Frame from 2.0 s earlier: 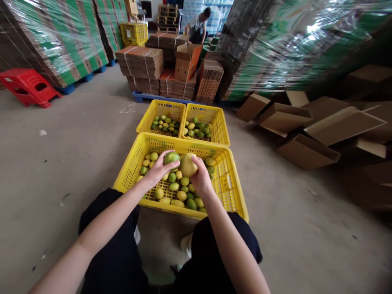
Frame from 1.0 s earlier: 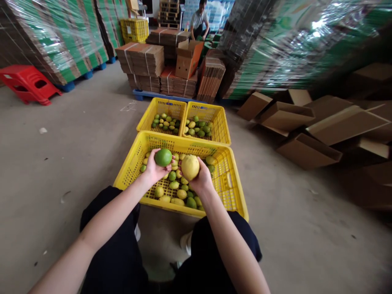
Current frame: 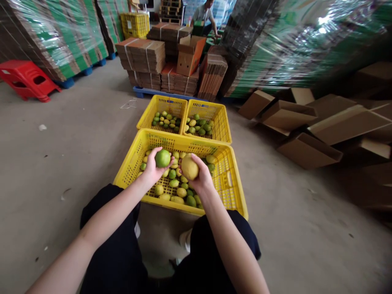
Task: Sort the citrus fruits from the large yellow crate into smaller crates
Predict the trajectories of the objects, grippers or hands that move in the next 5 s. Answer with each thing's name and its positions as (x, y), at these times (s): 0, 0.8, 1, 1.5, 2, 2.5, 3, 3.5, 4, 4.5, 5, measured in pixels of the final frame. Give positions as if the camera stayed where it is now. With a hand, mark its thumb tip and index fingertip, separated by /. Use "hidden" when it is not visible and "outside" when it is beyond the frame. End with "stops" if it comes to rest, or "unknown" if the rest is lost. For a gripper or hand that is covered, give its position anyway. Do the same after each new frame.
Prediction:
round green citrus: (163, 158) (164, 158) (168, 159) (165, 158) (161, 159) (161, 156) (165, 160) (164, 157) (167, 158) (175, 154) (176, 156)
large yellow lemon: (190, 167) (192, 167) (191, 169) (191, 168) (191, 168) (190, 170) (191, 169) (191, 167) (187, 167) (193, 159) (192, 159)
left hand: (162, 148)/(164, 150) (163, 148)/(165, 148) (165, 152)/(174, 152) (166, 148)/(168, 148) (158, 151)/(165, 150) (159, 145)/(161, 148) (161, 154)/(169, 153) (162, 150)/(172, 155) (164, 149)/(173, 155) (182, 164)/(175, 146) (180, 166)/(178, 151)
right hand: (190, 153)/(188, 155) (194, 155)/(193, 156) (194, 158)/(189, 158) (192, 156)/(193, 156) (194, 160)/(188, 157) (191, 158)/(189, 159) (191, 162)/(185, 158) (192, 157)/(189, 157) (191, 160)/(187, 159) (186, 165)/(192, 152) (189, 163)/(190, 151)

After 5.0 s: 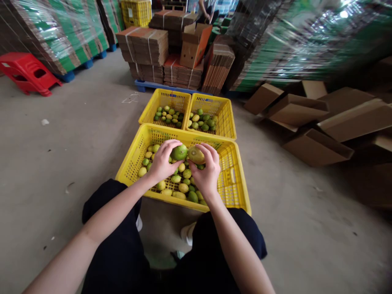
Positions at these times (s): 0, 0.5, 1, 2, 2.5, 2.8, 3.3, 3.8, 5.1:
round green citrus: (179, 152) (180, 151) (174, 153) (181, 151) (176, 152) (176, 153) (173, 152) (170, 152) (170, 153)
large yellow lemon: (196, 155) (195, 154) (192, 160) (201, 152) (192, 159) (193, 162) (190, 160) (199, 165) (194, 166)
left hand: (184, 162)/(182, 147) (186, 160)/(182, 144) (174, 140)/(178, 150) (184, 160)/(180, 143) (173, 142)/(177, 145) (187, 156)/(179, 152) (169, 144)/(174, 145) stops
right hand: (193, 160)/(194, 146) (189, 157)/(191, 145) (194, 150)/(188, 151) (193, 158)/(203, 145) (195, 152)/(192, 150) (186, 154)/(189, 155) (196, 151)/(190, 151) (202, 151)/(198, 155) (197, 158)/(194, 156)

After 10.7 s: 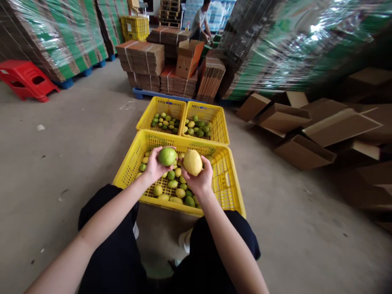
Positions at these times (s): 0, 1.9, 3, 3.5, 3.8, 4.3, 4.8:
large yellow lemon: (193, 162) (210, 164) (190, 189) (207, 118) hidden hidden hidden
left hand: (164, 146)/(174, 149) (160, 139)/(164, 140) (156, 183)/(157, 185) (156, 183)/(157, 186) (156, 185)/(157, 187) (158, 187)/(159, 188) (160, 187)/(160, 181)
right hand: (199, 155)/(190, 154) (217, 162)/(214, 155) (190, 176)/(188, 176) (208, 145)/(204, 146) (190, 178)/(192, 179) (170, 178)/(169, 170) (169, 180)/(168, 174)

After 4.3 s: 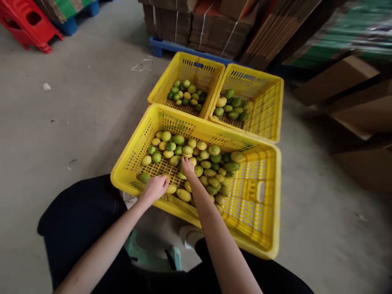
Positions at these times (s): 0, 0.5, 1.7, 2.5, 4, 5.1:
large green citrus: (182, 165) (182, 166) (166, 171) (173, 162) (205, 174) (197, 169)
small pale yellow-green citrus: hidden hidden hidden (220, 153) (240, 190) (217, 183)
left hand: (165, 181)/(166, 182) (167, 182)/(168, 173) (171, 179)/(164, 167) (186, 172)/(178, 158) (215, 198)/(213, 155) (208, 172)/(198, 172)
right hand: (181, 168)/(181, 158) (179, 172)/(179, 164) (192, 179)/(190, 177) (223, 156)/(222, 155) (235, 194)/(240, 173) (218, 184)/(213, 164)

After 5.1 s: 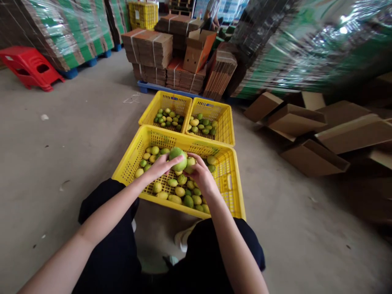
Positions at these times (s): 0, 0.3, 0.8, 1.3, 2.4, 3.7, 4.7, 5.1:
large green citrus: (178, 158) (181, 171) (200, 165) (200, 166) (195, 160) (193, 164) (187, 167) (186, 165)
small pale yellow-green citrus: (190, 164) (187, 162) (184, 162) (182, 157) (179, 157) (177, 159) (173, 159) (172, 158)
left hand: (183, 156)/(180, 163) (184, 159)/(182, 157) (187, 167)/(182, 161) (187, 166)/(181, 150) (185, 167)/(179, 153) (178, 149)/(175, 159) (171, 144)/(171, 167) (169, 143)/(170, 165)
right hand: (189, 163)/(187, 154) (179, 161)/(177, 160) (208, 155)/(186, 149) (209, 156)/(190, 152) (188, 165)/(194, 147) (188, 160)/(190, 156) (191, 154)/(183, 174) (184, 158)/(178, 169)

